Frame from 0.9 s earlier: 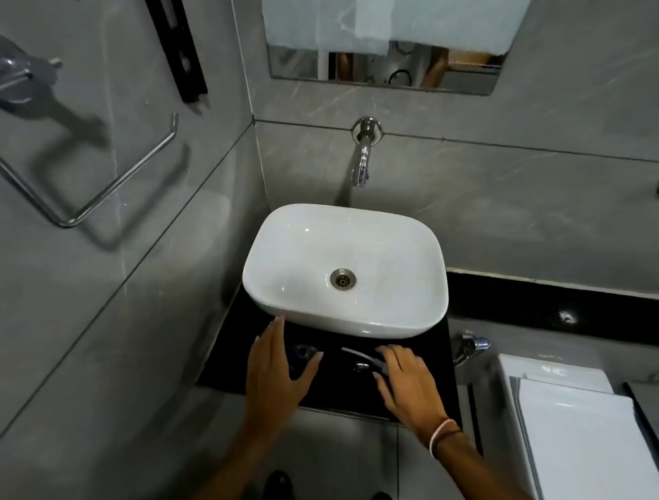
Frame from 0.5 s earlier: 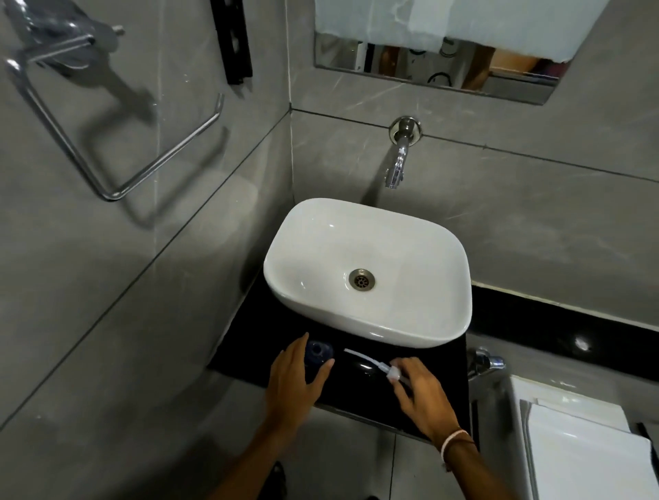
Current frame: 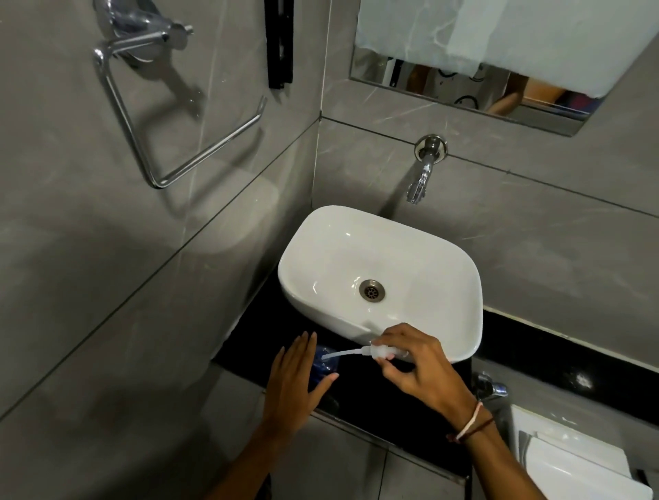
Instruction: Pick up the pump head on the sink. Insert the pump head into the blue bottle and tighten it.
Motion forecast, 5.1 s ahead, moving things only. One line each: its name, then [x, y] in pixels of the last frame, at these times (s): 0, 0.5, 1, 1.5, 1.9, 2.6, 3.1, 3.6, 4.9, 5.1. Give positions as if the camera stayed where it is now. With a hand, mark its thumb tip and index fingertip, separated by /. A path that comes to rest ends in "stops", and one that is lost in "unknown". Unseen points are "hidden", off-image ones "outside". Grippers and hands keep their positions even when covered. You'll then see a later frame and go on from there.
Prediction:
white pump head with tube: [379, 352] [341, 344] [324, 351] stops
right hand: [380, 359]/[374, 349] [355, 343]/[324, 324] [330, 356]/[312, 322] [323, 358]/[323, 337] [316, 365]/[321, 340] [318, 365]/[323, 349] [320, 363]/[321, 339] [319, 365]/[326, 347] [319, 360]/[316, 342] [320, 359]/[315, 340]

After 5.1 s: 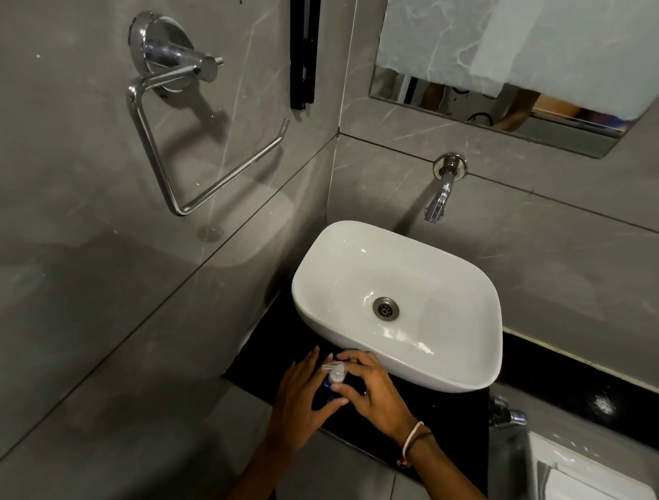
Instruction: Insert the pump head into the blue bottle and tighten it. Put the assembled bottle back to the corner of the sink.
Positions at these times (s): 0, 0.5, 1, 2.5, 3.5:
white pump head with tube: [337, 372] [336, 371] [337, 371] [338, 377] [273, 334]
blue bottle: [328, 388] [328, 387] [329, 387] [333, 388] [264, 352]
left hand: [347, 398]/[329, 358] [345, 399]/[330, 359] [341, 401]/[326, 366] [336, 405]/[325, 364] [281, 361]/[264, 332]
right hand: [333, 382]/[328, 361] [332, 379]/[326, 360] [330, 378]/[329, 360] [333, 393]/[334, 367] [282, 348]/[289, 332]

